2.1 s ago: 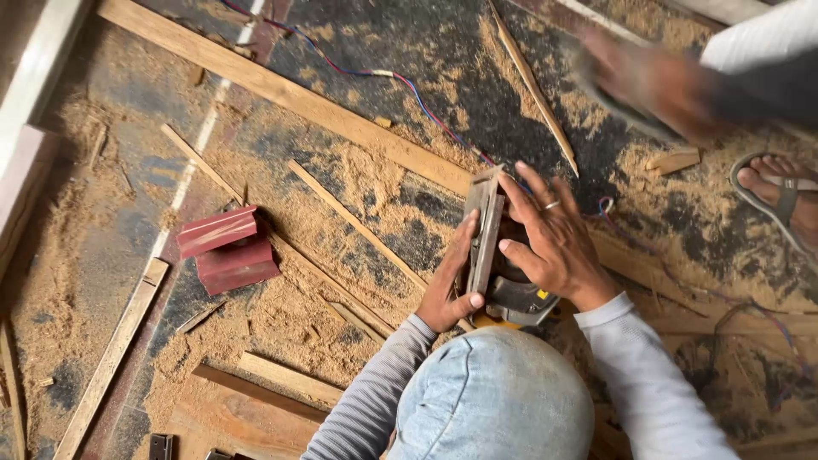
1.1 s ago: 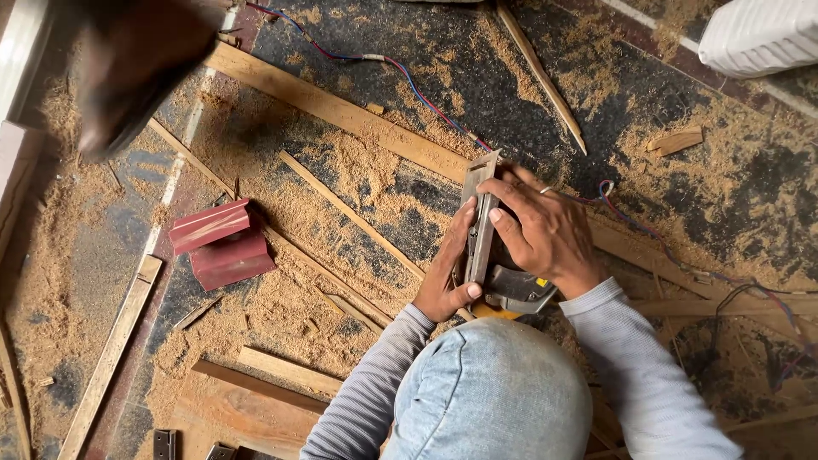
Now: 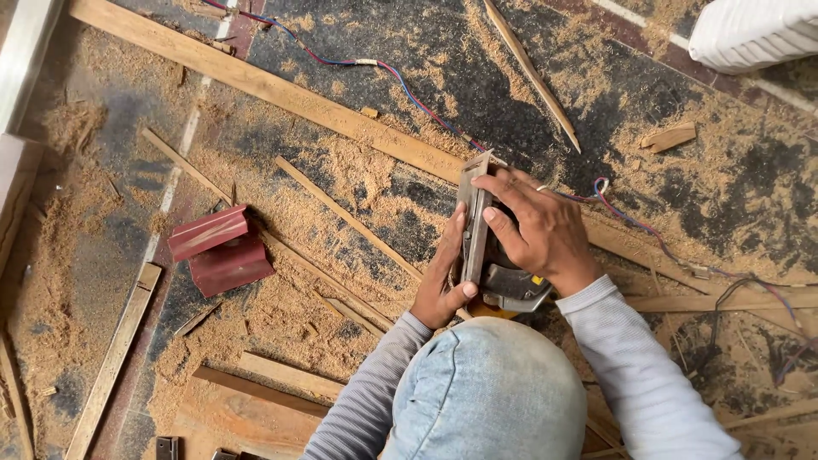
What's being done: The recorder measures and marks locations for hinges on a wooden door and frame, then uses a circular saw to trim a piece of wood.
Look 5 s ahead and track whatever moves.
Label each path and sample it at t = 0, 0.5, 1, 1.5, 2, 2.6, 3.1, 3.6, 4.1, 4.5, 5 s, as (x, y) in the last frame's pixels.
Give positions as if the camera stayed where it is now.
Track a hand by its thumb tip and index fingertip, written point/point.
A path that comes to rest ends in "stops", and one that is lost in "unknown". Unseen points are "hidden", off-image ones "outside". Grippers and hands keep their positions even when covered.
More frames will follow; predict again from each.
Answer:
yellow and black circular saw: (504, 259) (503, 259) (502, 259) (503, 257) (511, 252) (511, 249) (493, 260) stops
silver metal hinge: (467, 238) (467, 237) (466, 241) (462, 242) (451, 241) (449, 235) (435, 226) (447, 235) (435, 239) (457, 233) (458, 241)
left hand: (473, 287)/(463, 213) (472, 288)/(462, 214) (462, 291)/(460, 217) (446, 300)/(459, 238) (436, 262)/(450, 233) (447, 241)/(437, 210) (444, 239)/(437, 207) (452, 235)/(454, 216) (443, 255)/(443, 237) (450, 244)/(455, 212) (459, 257)/(461, 220)
right hand: (490, 208)/(483, 177) (488, 208)/(482, 178) (488, 207)/(482, 176) (486, 209)/(496, 157) (515, 182)/(505, 163) (520, 195)/(510, 170) (500, 232)/(511, 220) (493, 260)/(504, 238) (498, 257)/(501, 242) (505, 254)/(501, 243) (498, 257)/(499, 243)

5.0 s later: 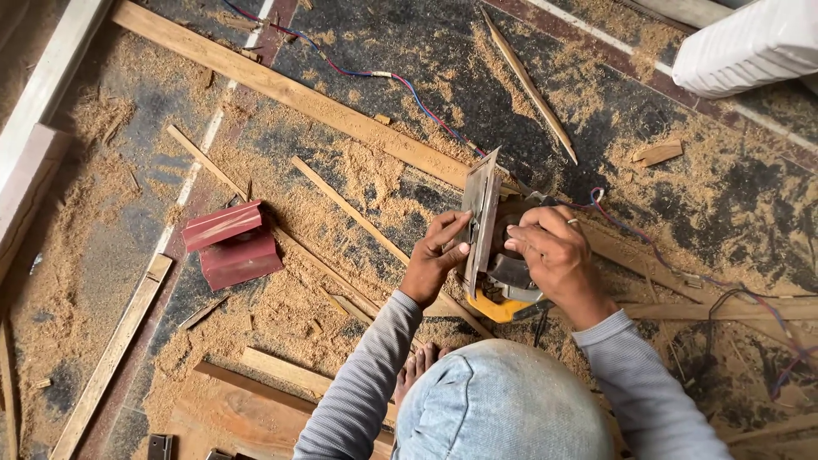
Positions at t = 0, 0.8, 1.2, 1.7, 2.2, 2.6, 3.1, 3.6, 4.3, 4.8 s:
yellow and black circular saw: (501, 248) (502, 247) (502, 247) (502, 247) (501, 247) (500, 248) (516, 244) (521, 247) (511, 230) (509, 233)
silver metal hinge: (469, 233) (469, 231) (468, 232) (468, 233) (469, 232) (468, 233) (440, 240) (437, 246) (414, 257) (414, 257)
left hand: (469, 248)/(471, 213) (470, 251)/(473, 216) (470, 251)/(473, 217) (470, 252)/(473, 218) (470, 252)/(472, 217) (470, 251)/(472, 217) (434, 232)/(444, 220) (442, 236)/(443, 232) (565, 299)/(587, 277) (572, 297)/(588, 277)
right hand: (508, 242)/(510, 229) (508, 241)/(510, 229) (507, 239)/(512, 229) (508, 239)/(512, 229) (508, 240)/(509, 230) (504, 240)/(514, 229) (539, 168)/(513, 160) (562, 189)/(528, 169) (583, 175)/(542, 172) (598, 206)/(561, 191)

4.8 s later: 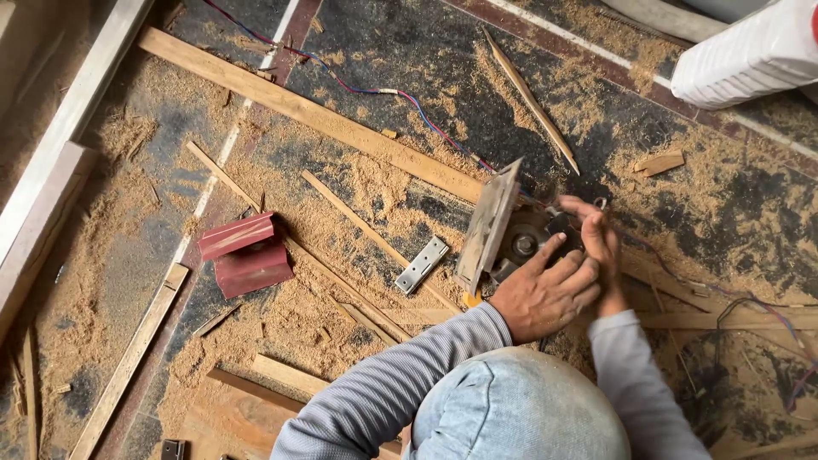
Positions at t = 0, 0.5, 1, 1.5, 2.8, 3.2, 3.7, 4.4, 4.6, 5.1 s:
yellow and black circular saw: (516, 240) (512, 241) (506, 247) (535, 256) (510, 267) stops
silver metal hinge: (422, 264) (422, 264) (422, 264) (422, 264) (477, 250) (477, 245) stops
left hand: (580, 303)/(595, 283) (585, 296)/(599, 280) (583, 282)/(596, 267) (508, 273)/(511, 260) (475, 268)/(480, 240) (477, 259)/(480, 230) stops
right hand: (603, 213)/(566, 199) (573, 229)/(560, 224) (559, 233)/(553, 233) (575, 222)/(568, 230) (517, 253)/(508, 244) (515, 256)/(506, 252) stops

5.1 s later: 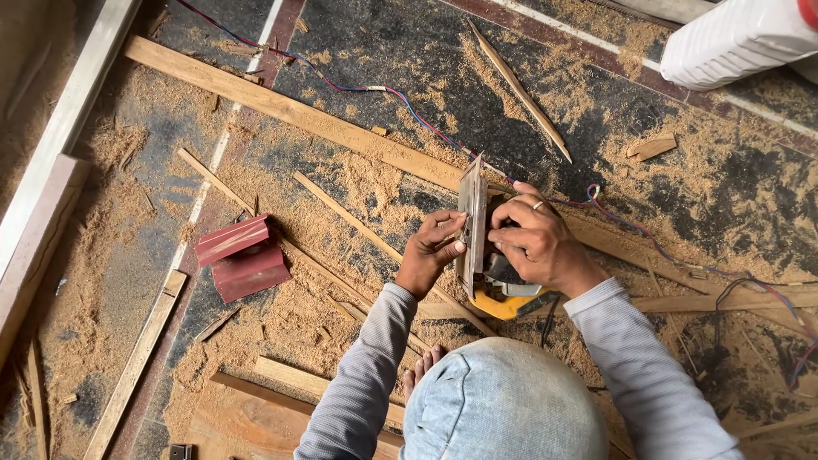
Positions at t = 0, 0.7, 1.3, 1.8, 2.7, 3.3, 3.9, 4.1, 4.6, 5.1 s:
yellow and black circular saw: (495, 252) (495, 253) (494, 253) (495, 254) (511, 246) (519, 253) (523, 238) (521, 240) (510, 265) (508, 251)
left hand: (464, 246)/(468, 218) (465, 247)/(468, 219) (465, 248)/(468, 220) (466, 247)/(469, 219) (464, 251)/(465, 223) (469, 245)/(474, 217) (476, 241)/(479, 213) (474, 233)/(483, 207) (468, 242)/(484, 218) (468, 229)/(484, 212)
right hand: (497, 240)/(489, 241) (498, 242)/(490, 243) (499, 243)/(490, 244) (500, 242)/(491, 243) (543, 186)/(526, 189) (543, 193)/(536, 205) (538, 179)/(540, 206) (549, 195)/(545, 213) (567, 261)/(549, 263) (560, 257)/(527, 246)

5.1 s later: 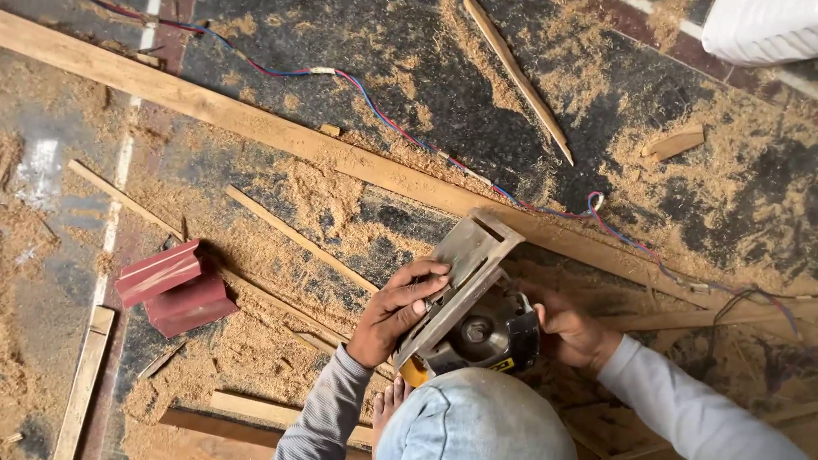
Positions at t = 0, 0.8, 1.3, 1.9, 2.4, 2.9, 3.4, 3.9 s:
right hand: (536, 315)/(503, 285) (542, 313)/(506, 290) (521, 321)/(518, 274) (491, 318)/(503, 286) stops

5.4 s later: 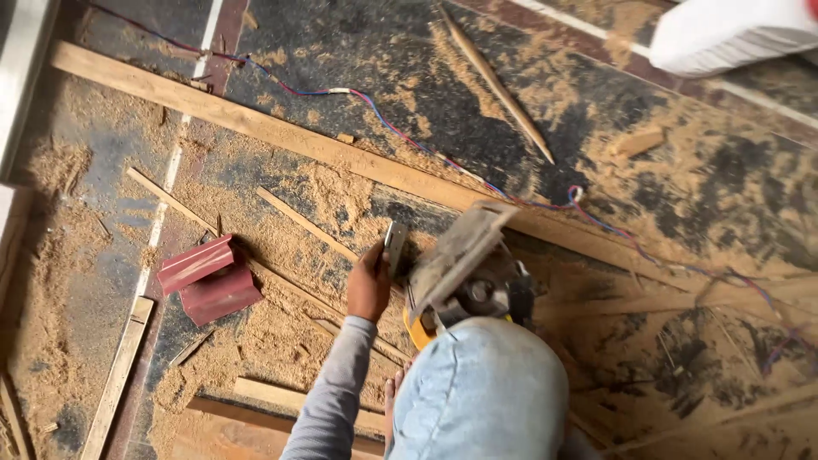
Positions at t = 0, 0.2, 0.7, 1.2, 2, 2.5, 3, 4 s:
yellow and black circular saw: (470, 279) (465, 265) (437, 277) outside hidden hidden hidden hidden
silver metal hinge: (395, 247) (388, 262) (388, 262) (388, 262) (388, 262) hidden hidden hidden
left hand: (391, 257)/(390, 244) (364, 281)/(362, 256) outside outside unknown
right hand: (568, 301)/(546, 273) (527, 309)/(491, 301) (491, 319)/(485, 311) unknown

